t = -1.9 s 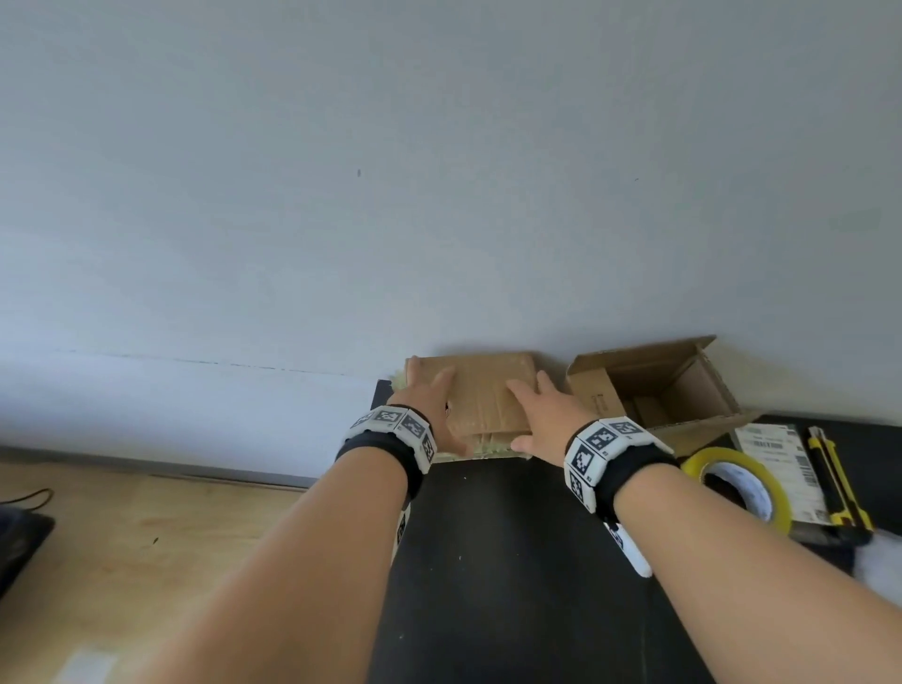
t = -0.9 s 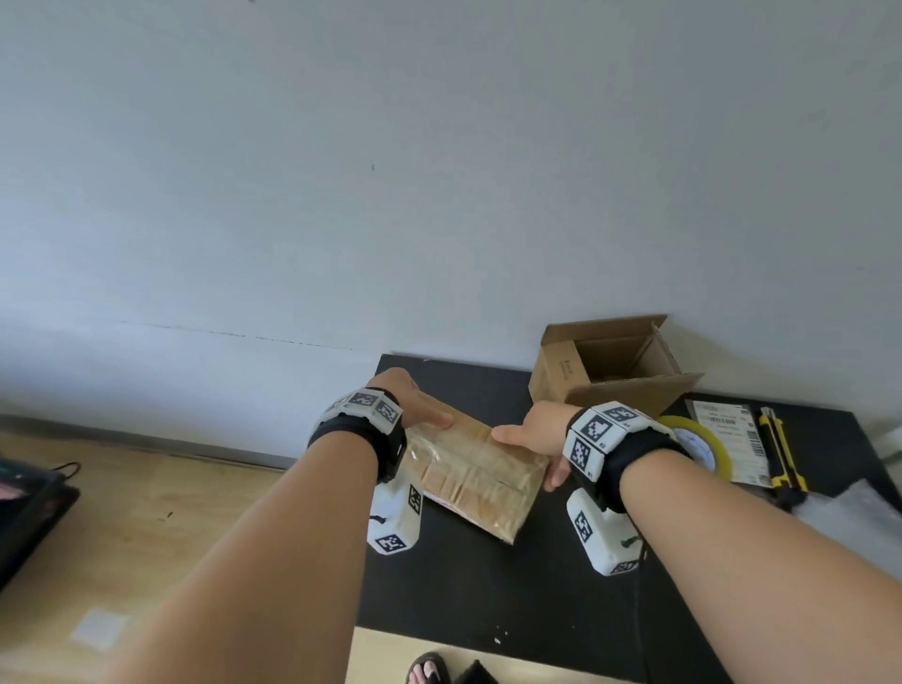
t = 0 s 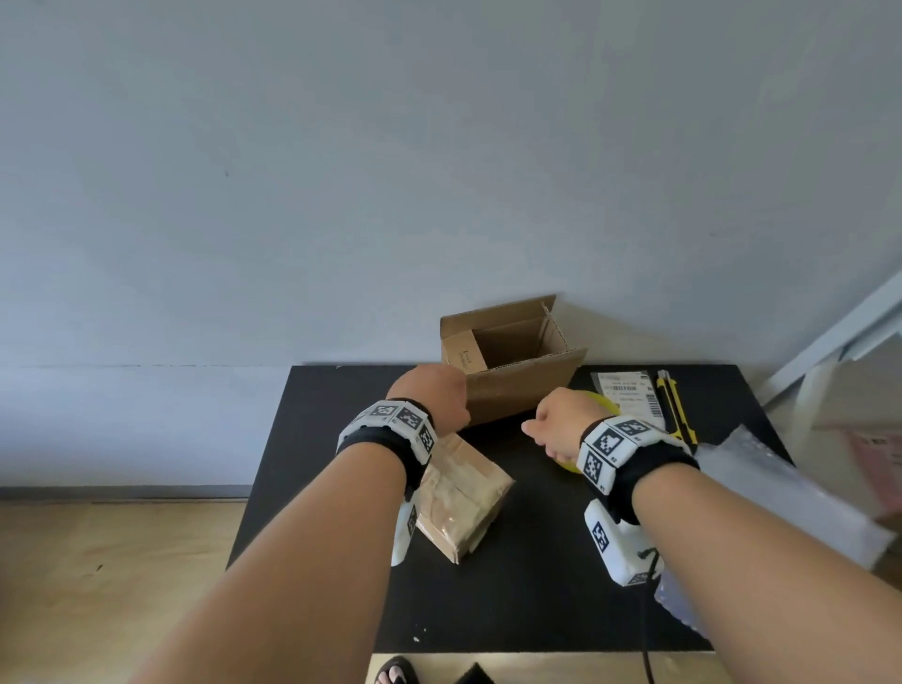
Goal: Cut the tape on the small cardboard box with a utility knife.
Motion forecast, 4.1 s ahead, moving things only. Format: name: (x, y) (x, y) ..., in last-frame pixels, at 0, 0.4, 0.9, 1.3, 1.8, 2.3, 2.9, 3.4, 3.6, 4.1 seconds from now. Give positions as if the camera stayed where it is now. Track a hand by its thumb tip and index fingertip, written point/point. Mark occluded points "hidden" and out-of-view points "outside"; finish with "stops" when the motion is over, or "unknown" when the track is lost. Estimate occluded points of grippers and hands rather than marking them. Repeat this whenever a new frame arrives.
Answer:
small taped cardboard box: (459, 495) (459, 495) (459, 495) (459, 495) (459, 495) (459, 495) (459, 495) (433, 483) stops
yellow and black utility knife: (675, 408) (675, 408) (675, 408) (663, 394) (657, 399) (639, 371) (482, 413) (431, 427) (423, 421) (411, 414)
left hand: (454, 404)/(454, 408) (568, 397)/(569, 392) (594, 405)/(605, 393) (590, 402)/(596, 397) (596, 398)/(601, 394) (546, 375)/(548, 380) (361, 435)/(350, 403) (386, 448)/(365, 418) (387, 450)/(368, 424) (387, 457)/(371, 442)
right hand: (524, 420)/(543, 442) (648, 412)/(649, 417) (653, 423)/(664, 404) (660, 424)/(674, 402) (641, 411)/(665, 407) (628, 386)/(635, 366) (478, 425)/(463, 404) (431, 435)/(428, 435) (422, 428)/(428, 429) (407, 419)/(426, 418)

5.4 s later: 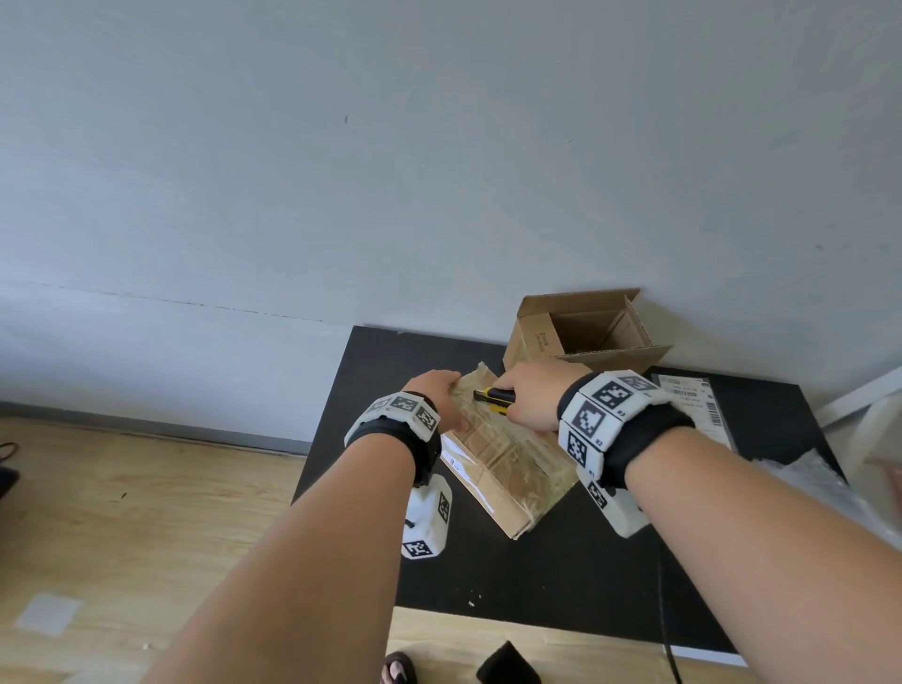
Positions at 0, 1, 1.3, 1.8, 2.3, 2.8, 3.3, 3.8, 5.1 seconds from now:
small taped cardboard box: (506, 457) (499, 442) (493, 441) (501, 438) (476, 432) (431, 421) (429, 417) (430, 415) (458, 439)
yellow and black utility knife: (505, 399) (526, 425) (514, 409) (549, 436) (546, 437) (546, 392) (543, 419) (546, 426) (552, 403)
left hand: (460, 422)/(460, 385) (442, 404)/(441, 392) (478, 441)/(491, 363) (483, 444)/(495, 371) (482, 473)/(506, 391) (471, 458)/(468, 369) (470, 447)/(465, 376) (470, 443)/(467, 374) (469, 407)/(441, 351)
right hand: (517, 405)/(518, 415) (534, 420)/(535, 430) (528, 405)/(518, 411) (563, 421)/(565, 423) (557, 421)/(563, 428) (552, 403)/(557, 408) (540, 393)/(532, 410) (541, 405)/(537, 422) (553, 384)/(551, 403)

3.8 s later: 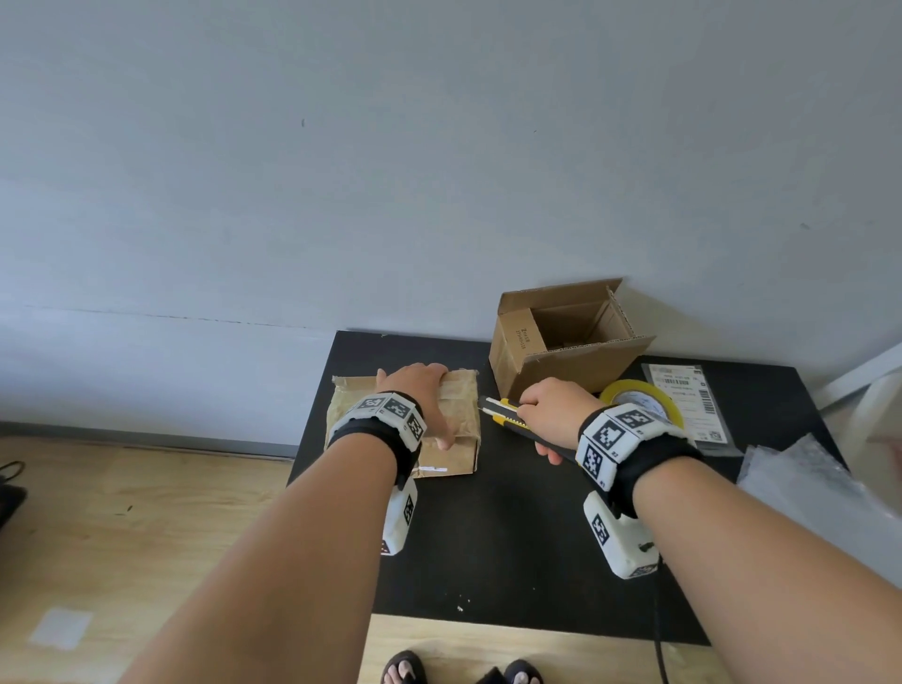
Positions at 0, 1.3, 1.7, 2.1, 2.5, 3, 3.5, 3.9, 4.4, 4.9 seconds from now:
small taped cardboard box: (406, 422) (434, 443) (433, 442) (413, 439) (417, 455) (427, 460) (421, 420) stops
yellow and black utility knife: (527, 426) (531, 403) (532, 403) (536, 407) (531, 406) (526, 403) (522, 403) (519, 407) (515, 396) (513, 398)
left hand: (451, 447)/(448, 376) (449, 411)/(420, 354) (452, 427)/(441, 361) (457, 421)/(416, 363) (431, 424)/(396, 405) (455, 484)/(417, 426) (446, 451)/(421, 384) (435, 453)/(431, 389) stops
right hand: (521, 405)/(519, 422) (531, 383)/(531, 402) (527, 384)/(534, 403) (534, 389)/(537, 405) (528, 387)/(531, 405) (525, 383)/(528, 401) (516, 383)/(525, 409) (513, 382)/(520, 408) (515, 380)/(527, 405) (519, 387)/(530, 410)

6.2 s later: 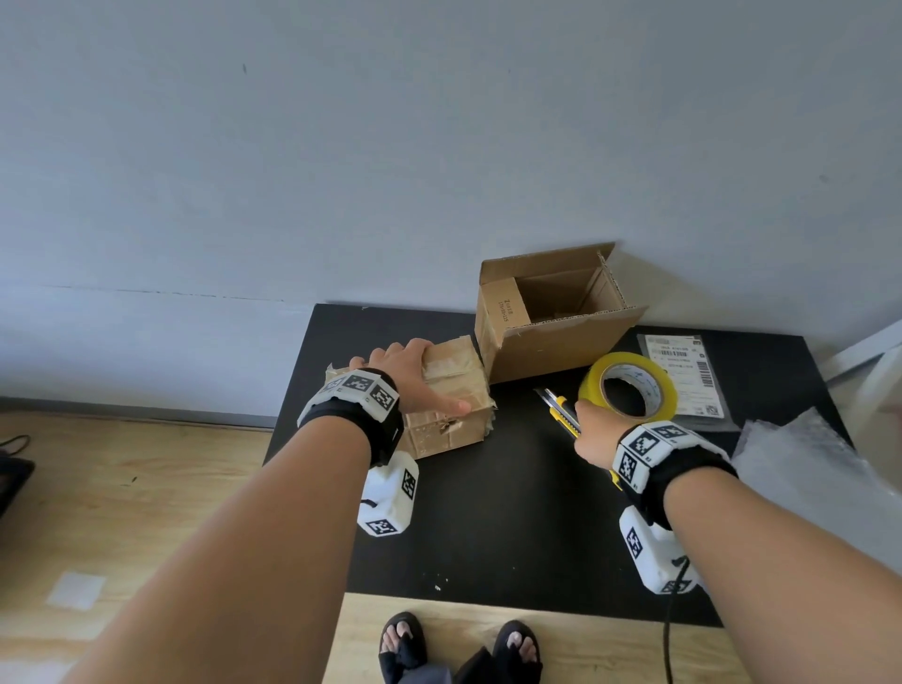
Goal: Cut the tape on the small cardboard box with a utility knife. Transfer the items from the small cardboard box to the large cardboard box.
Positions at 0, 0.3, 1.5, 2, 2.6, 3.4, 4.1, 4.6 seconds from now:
small taped cardboard box: (420, 396) (421, 398) (426, 402) (420, 406) (411, 433) (416, 443) (411, 436) (411, 412)
yellow and black utility knife: (572, 424) (569, 444) (547, 437) (524, 446) stops
left hand: (471, 406)/(433, 350) (471, 407)/(434, 349) (445, 412)/(435, 348) (429, 401)/(423, 348) (383, 373)/(396, 379) (438, 389)/(435, 368) (407, 373)/(381, 380) (378, 388)/(385, 345)
right hand: (586, 439)/(584, 429) (551, 418)/(546, 423) (551, 458)/(553, 419) (470, 395)/(483, 397) (468, 410)/(494, 421) (469, 399)/(473, 397) (470, 412)/(478, 400) (455, 403)/(441, 385)

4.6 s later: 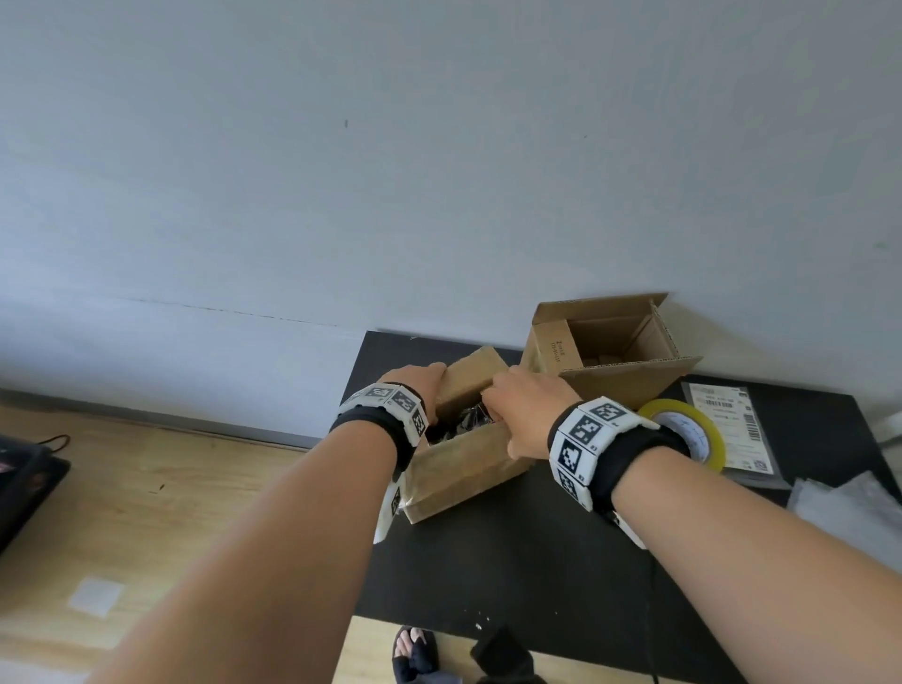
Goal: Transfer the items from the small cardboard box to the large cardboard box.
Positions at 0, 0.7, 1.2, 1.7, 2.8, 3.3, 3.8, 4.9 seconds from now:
small taped cardboard box: (462, 444) (461, 423) (449, 410) (450, 417) (458, 445) (448, 407) (462, 340) (471, 341)
large open cardboard box: (605, 351) (605, 351) (605, 351) (605, 351) (605, 351) (605, 351) (605, 351) (631, 360)
clear bag of red and blue items: (462, 422) (462, 422) (462, 422) (462, 422) (416, 438) (439, 351) (542, 291) (718, 320)
left hand: (429, 418)/(436, 376) (421, 405)/(439, 327) (403, 407)/(377, 365) (375, 436)/(371, 381) (389, 399)/(385, 392) (385, 350)/(384, 344) (405, 307)/(389, 284) (580, 353)/(567, 349)
right hand: (509, 439)/(495, 419) (491, 414)/(505, 416) (547, 401)/(522, 384) (513, 431)/(509, 394) (453, 459)/(450, 427) (452, 376)/(459, 348) (549, 320)/(563, 304) (683, 347)/(711, 337)

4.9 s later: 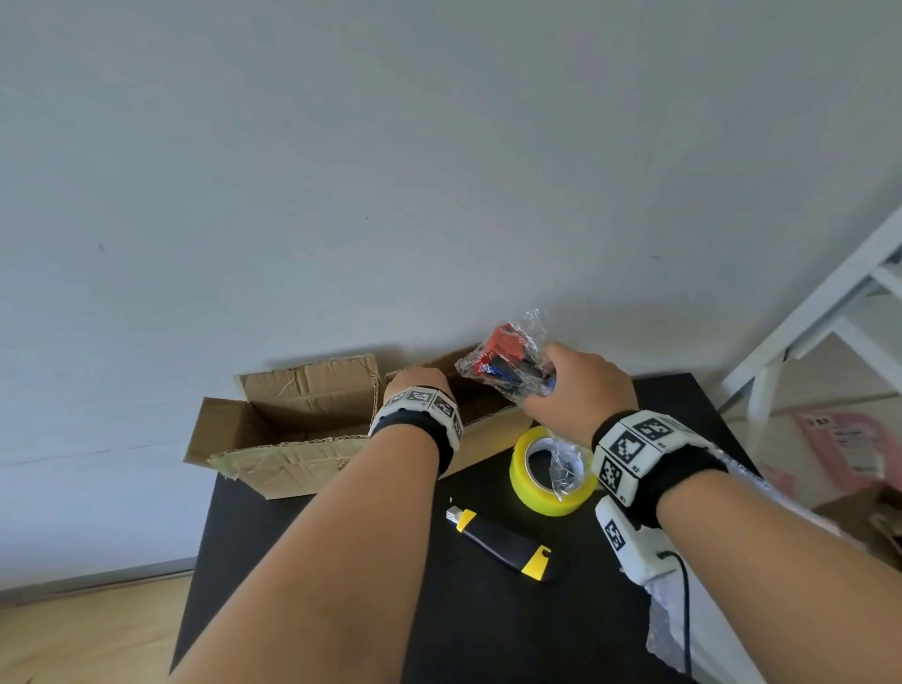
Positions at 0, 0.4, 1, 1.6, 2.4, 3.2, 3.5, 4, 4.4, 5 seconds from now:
large open cardboard box: (479, 412) (487, 417) (528, 471) (599, 653) outside (289, 679) (286, 675) outside (301, 677) outside
clear bag of red and blue items: (521, 372) (524, 355) (541, 380) (533, 383) (258, 594) (290, 624) (314, 656) (333, 639) stops
left hand: (440, 411)/(429, 409) (426, 376)/(415, 388) (441, 401)/(442, 408) (403, 459)/(423, 480) (259, 619)/(251, 630) (266, 599)/(268, 581) (268, 597)/(260, 592) (275, 551)/(245, 589) (289, 601)/(307, 590) (264, 617)/(305, 590)
right hand: (517, 391)/(538, 375) (521, 373)/(543, 351) (540, 389)/(565, 365) (513, 365)/(544, 348) (280, 562)/(276, 520) (355, 585)/(354, 569) (351, 590)/(329, 597) (372, 533)/(358, 539) (400, 530)/(393, 545) (434, 589)/(389, 598)

